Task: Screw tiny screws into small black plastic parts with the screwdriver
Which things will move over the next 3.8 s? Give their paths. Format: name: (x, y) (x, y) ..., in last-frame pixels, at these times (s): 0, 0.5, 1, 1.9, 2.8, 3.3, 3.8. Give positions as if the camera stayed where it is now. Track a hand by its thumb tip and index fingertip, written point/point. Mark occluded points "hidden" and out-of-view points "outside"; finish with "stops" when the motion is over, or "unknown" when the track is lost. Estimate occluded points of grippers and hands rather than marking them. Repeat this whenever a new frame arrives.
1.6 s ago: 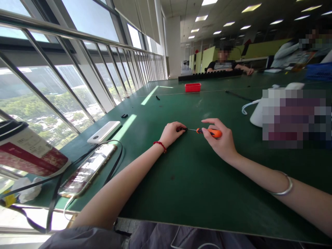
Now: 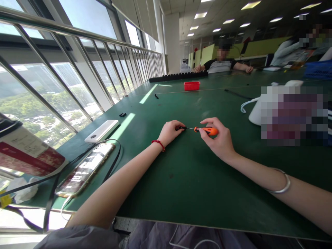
right hand: (200, 131)/(202, 126) (200, 131)/(203, 123) (199, 132)/(204, 121) (199, 130)/(202, 125) (199, 130)/(203, 125) (202, 129)/(205, 121) (202, 129)/(206, 120)

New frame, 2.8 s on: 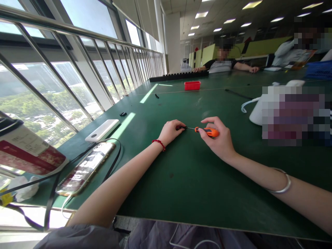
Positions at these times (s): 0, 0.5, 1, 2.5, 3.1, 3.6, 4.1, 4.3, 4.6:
orange and black screwdriver: (204, 131) (204, 124) (206, 127) (204, 132) (203, 127) (204, 127) (205, 132) stops

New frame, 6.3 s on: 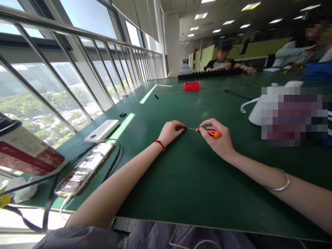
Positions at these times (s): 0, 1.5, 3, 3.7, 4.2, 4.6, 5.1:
right hand: (199, 129)/(202, 127) (202, 133)/(201, 135) stops

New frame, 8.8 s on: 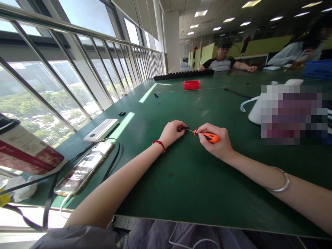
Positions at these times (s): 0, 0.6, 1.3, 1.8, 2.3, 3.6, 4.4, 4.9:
right hand: (199, 136)/(198, 136) (198, 132)/(199, 132) (199, 135)/(202, 124) (197, 135)/(198, 136) (196, 137)/(199, 130) (196, 135)/(198, 129) (196, 135)/(198, 129) (198, 134)/(200, 126)

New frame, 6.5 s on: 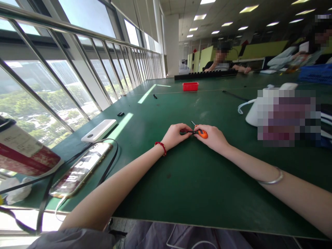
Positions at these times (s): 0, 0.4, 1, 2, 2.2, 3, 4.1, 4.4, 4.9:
orange and black screwdriver: (200, 131) (200, 131) (201, 131) (201, 128) (206, 126) (213, 128) (211, 125) (209, 118) (197, 109)
right hand: (196, 135)/(194, 133) (196, 136)/(194, 133) (196, 135)/(195, 134) (197, 132)/(196, 127) (201, 128)/(203, 126) (207, 125)/(212, 129) (205, 124)/(212, 115) (206, 118)/(212, 108) (192, 103)/(196, 105)

